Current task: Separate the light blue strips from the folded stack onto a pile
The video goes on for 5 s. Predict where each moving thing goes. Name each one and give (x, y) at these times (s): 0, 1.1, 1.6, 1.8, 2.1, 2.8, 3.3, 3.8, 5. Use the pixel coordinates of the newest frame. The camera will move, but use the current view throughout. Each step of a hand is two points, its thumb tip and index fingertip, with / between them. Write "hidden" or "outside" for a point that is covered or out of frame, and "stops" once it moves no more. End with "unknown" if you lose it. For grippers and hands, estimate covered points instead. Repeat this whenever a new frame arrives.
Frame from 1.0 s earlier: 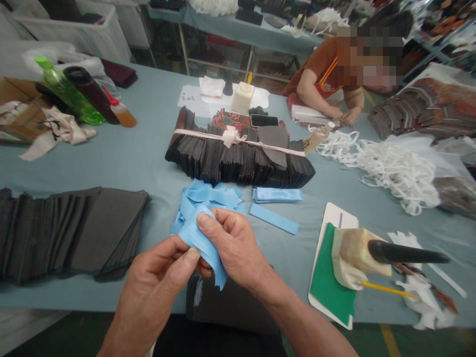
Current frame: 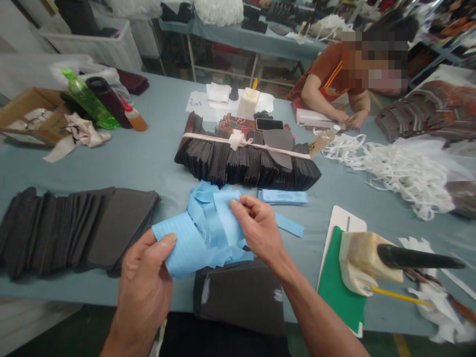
folded stack of light blue strips: (184, 245) (204, 239) (205, 233) (205, 233) (201, 231) (198, 225) (213, 245) (145, 239) (208, 239)
left hand: (179, 232)/(171, 248) (206, 243)/(210, 265) (209, 243)/(213, 260) (208, 241)/(213, 260) unknown
right hand: (228, 201)/(230, 216) (185, 219)/(205, 234) (190, 214)/(205, 231) (189, 213)/(204, 230) (200, 212)/(203, 227) (197, 233)/(204, 232) (224, 191)/(227, 217) (250, 181)/(251, 202) (198, 213)/(205, 241)

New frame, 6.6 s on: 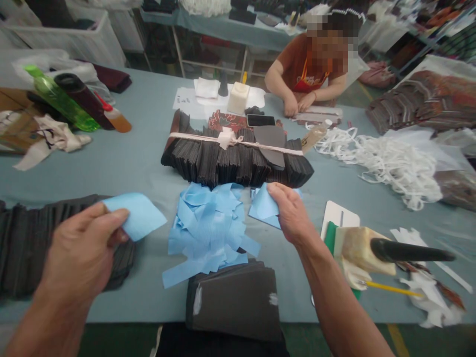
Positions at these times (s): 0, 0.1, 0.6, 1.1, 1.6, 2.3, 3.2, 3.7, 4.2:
loose pile of light blue strips: (210, 226) (210, 226) (210, 226) (210, 226) (217, 223) (216, 220) (214, 216) (213, 212) (212, 208)
right hand: (264, 183)/(272, 201) (250, 183)/(260, 201) (238, 197)/(236, 201) (255, 241)/(256, 234) (247, 241)/(251, 234) (249, 242)/(255, 238) (225, 227)/(228, 218) (237, 210)/(240, 203) (267, 241)/(268, 237)

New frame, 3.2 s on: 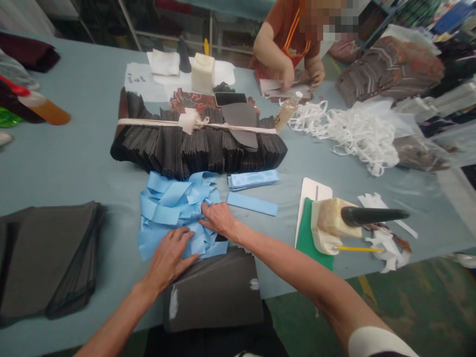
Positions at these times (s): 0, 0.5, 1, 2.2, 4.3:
flat stack of light blue strips: (252, 204) (252, 204) (252, 204) (243, 201) (240, 206)
left hand: (197, 248)/(194, 235) (190, 233)/(187, 224) (199, 232)/(191, 226) (126, 273)/(127, 270) unknown
right hand: (200, 222)/(203, 211) (209, 202)/(213, 193) (245, 228)/(246, 224) (248, 205)/(251, 194) (239, 191)/(241, 212)

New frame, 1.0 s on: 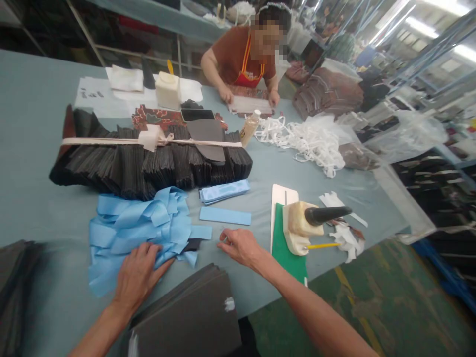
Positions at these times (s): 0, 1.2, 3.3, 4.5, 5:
flat stack of light blue strips: (225, 215) (217, 216) (197, 229) hidden outside
loose pile of light blue strips: (143, 230) (140, 242) stops
left hand: (169, 257)/(161, 252) (66, 330)/(72, 325) unknown
right hand: (220, 244)/(221, 240) (222, 219)/(225, 207) (195, 213)/(206, 232) unknown

